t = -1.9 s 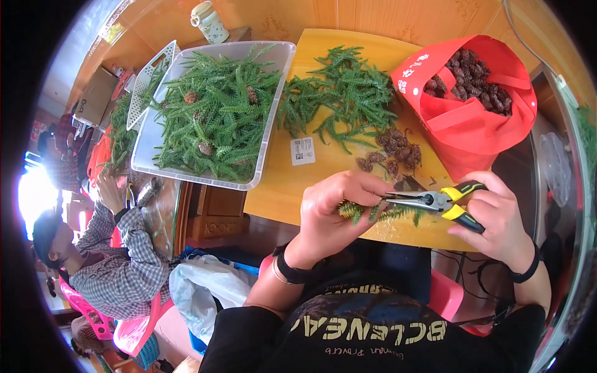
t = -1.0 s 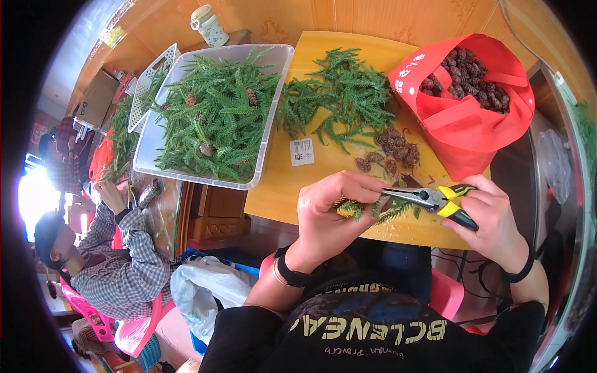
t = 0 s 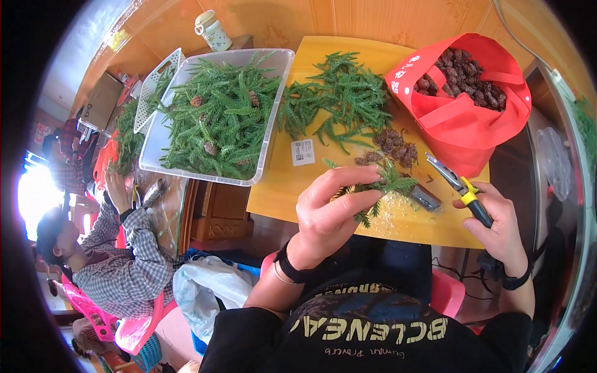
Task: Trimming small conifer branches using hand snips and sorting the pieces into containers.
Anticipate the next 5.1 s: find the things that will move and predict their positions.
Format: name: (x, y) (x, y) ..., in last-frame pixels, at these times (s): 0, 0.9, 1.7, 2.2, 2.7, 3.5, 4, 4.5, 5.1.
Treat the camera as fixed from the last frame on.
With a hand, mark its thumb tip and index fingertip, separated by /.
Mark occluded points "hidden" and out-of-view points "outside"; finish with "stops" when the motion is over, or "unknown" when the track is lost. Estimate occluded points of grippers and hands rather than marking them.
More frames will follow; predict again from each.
yellow and black needle-nose pliers: (462, 189) (446, 232) (480, 190) (457, 177) (454, 177) (455, 168) stops
green conifer sprig with attached pine cone: (381, 186) (387, 233) (201, 72) (227, 81) hidden hidden hidden hidden hidden
small brown pine cone: (361, 162) (361, 162) (361, 162) (361, 162) (364, 165) (373, 171) (377, 171) (376, 167) (378, 171)
left hand: (366, 197)/(374, 193) (377, 217)/(376, 222) (183, 64)/(180, 63) (309, 135)/(321, 124) (361, 177)/(368, 154) (374, 182)/(374, 161) (382, 186)/(376, 157) (387, 186)/(370, 152) (390, 195)/(376, 157)
right hand: (466, 227)/(464, 206) (459, 233)/(473, 213) (487, 209)/(491, 202) (458, 207)/(466, 199) (455, 209)/(461, 197) (398, 164)/(401, 161) (436, 165)/(452, 159) (404, 179)/(415, 174) (399, 178)/(399, 172)

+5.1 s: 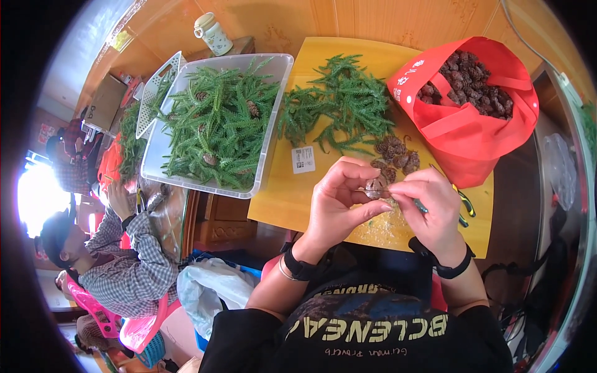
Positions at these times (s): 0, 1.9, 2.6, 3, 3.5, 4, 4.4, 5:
small brown pine cone: (375, 187) (375, 198) (374, 222) (377, 219) (381, 208) (377, 217) (380, 223) (382, 226)
left hand: (386, 211)/(373, 172) (364, 187)/(378, 184) (381, 208)/(384, 218) (378, 214)/(385, 216) (380, 212)/(387, 202) (373, 214)/(386, 205) (377, 224)/(387, 214) (379, 230)/(388, 216)
right hand: (397, 194)/(396, 189) (397, 198)/(397, 183) (400, 226)/(369, 199) (398, 221)/(388, 201) (410, 206)/(398, 187) (389, 226)/(381, 190) (386, 234)/(386, 213) (390, 228)/(391, 219)

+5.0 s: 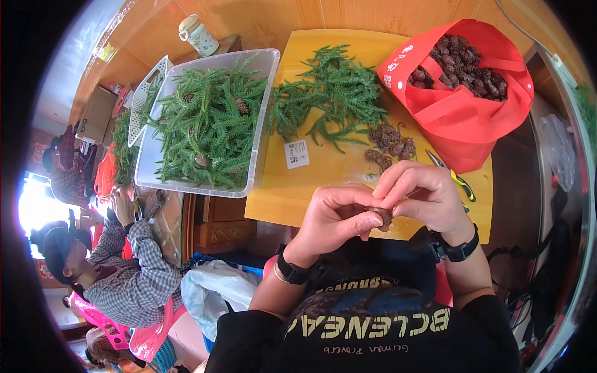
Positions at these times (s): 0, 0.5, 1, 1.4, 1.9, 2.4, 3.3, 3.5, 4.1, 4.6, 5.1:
yellow and black needle-nose pliers: (452, 175) (452, 175) (452, 175) (449, 176) (452, 180) (432, 203) (420, 200) (420, 200) (420, 196) stops
small brown pine cone: (381, 216) (381, 216) (380, 203) (367, 193) (362, 189) (366, 184) (365, 191) (365, 191) (365, 187) (367, 181) (368, 177)
left hand: (378, 221)/(386, 205) (381, 222)/(386, 203) (380, 207)/(380, 196) (369, 200)/(368, 179) (356, 196)/(359, 176) (355, 184)/(360, 170) (355, 191)/(359, 178) (358, 191)/(360, 178) (353, 183)/(364, 170) (363, 185)/(364, 167) (369, 188)/(365, 169)
right hand: (390, 217)/(390, 209) (387, 218)/(399, 209) (391, 209)/(400, 204) (442, 188)/(449, 171) (460, 196)/(464, 187) (443, 230)/(461, 223) (431, 218)/(448, 215) stops

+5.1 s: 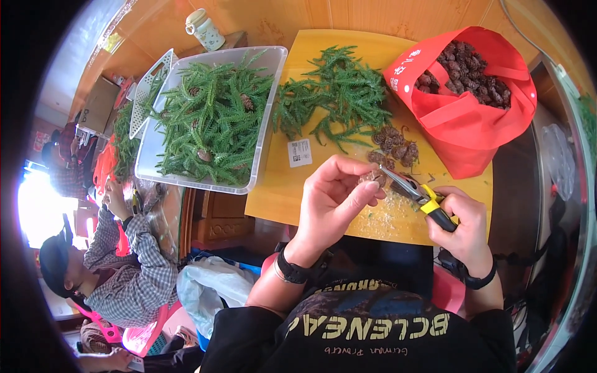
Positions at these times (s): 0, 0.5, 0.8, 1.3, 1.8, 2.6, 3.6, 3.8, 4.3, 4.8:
yellow and black needle-nose pliers: (424, 198) (446, 197) (455, 188) (456, 186) stops
small brown pine cone: (373, 179) (366, 172) (372, 174) (408, 199) (420, 194) (412, 220) hidden hidden hidden (408, 219)
green conifer sprig: (346, 137) (346, 137) (346, 137) (346, 137) (356, 136) (350, 142) (403, 201) stops
left hand: (374, 190)/(370, 170) (362, 172)/(360, 163) (365, 175)/(366, 166) (403, 203)/(402, 193) (360, 153)/(350, 136) (335, 138)/(329, 125) (382, 207)/(382, 193) (384, 210)/(384, 197) (390, 207)/(387, 200) (388, 189)/(386, 185)
right hand: (433, 219)/(448, 217) (454, 221)/(468, 218) (460, 204)/(473, 205) (427, 209)/(427, 189) (426, 190)/(417, 182) (408, 226)/(409, 216) (406, 206)/(407, 178) (404, 209)/(404, 182) (405, 207)/(398, 200) (449, 200)/(453, 185)

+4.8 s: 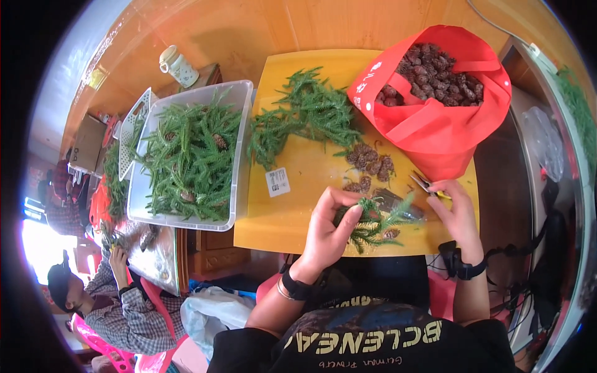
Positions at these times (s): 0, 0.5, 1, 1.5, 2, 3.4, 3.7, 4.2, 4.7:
yellow and black needle-nose pliers: (432, 191) (438, 198) (417, 201) (406, 207) (399, 217) (380, 204) (382, 207) (419, 180) (429, 180)
green conifer sprig: (375, 222) (359, 223) (365, 245) (355, 251) (354, 261) (351, 240) (356, 235) (349, 233) (354, 229)
left hand: (360, 209)/(359, 205) (346, 204)/(343, 202) (357, 211)/(356, 213) (355, 214)/(354, 215) (360, 223)/(355, 220) (349, 208)/(357, 210) (349, 204)/(352, 209) (340, 208)/(340, 204) (345, 211)/(344, 206)
right hand: (430, 207)/(433, 192) (446, 218)/(453, 206) (425, 232)/(427, 215) (418, 230)/(427, 217) (418, 227)/(438, 218) (402, 225)/(415, 211) (397, 231)/(411, 218) (425, 200)/(436, 197) (437, 202)/(446, 196)

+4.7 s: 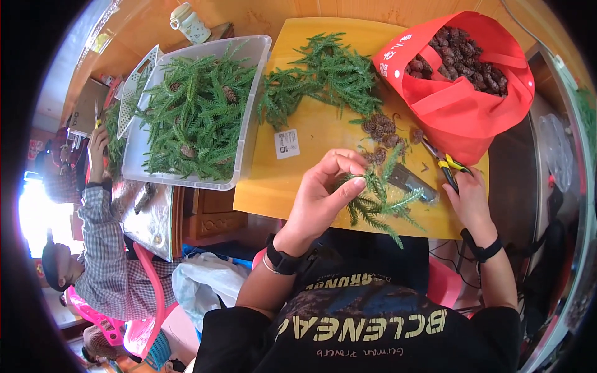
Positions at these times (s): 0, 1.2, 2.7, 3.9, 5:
small brown pine cone: (401, 211) (396, 197) hidden (438, 198) (399, 199)
green conifer sprig: (380, 198) (377, 161) (395, 222) (378, 181) (373, 194)
left hand: (363, 180)/(362, 174) (372, 189)/(383, 164) (380, 218)/(374, 201) (361, 181)/(356, 172) (383, 198)/(378, 184)
right hand: (449, 186)/(458, 182) (397, 200)/(387, 193) (423, 203)/(417, 214) (430, 203)/(423, 188) (385, 211)/(393, 162)

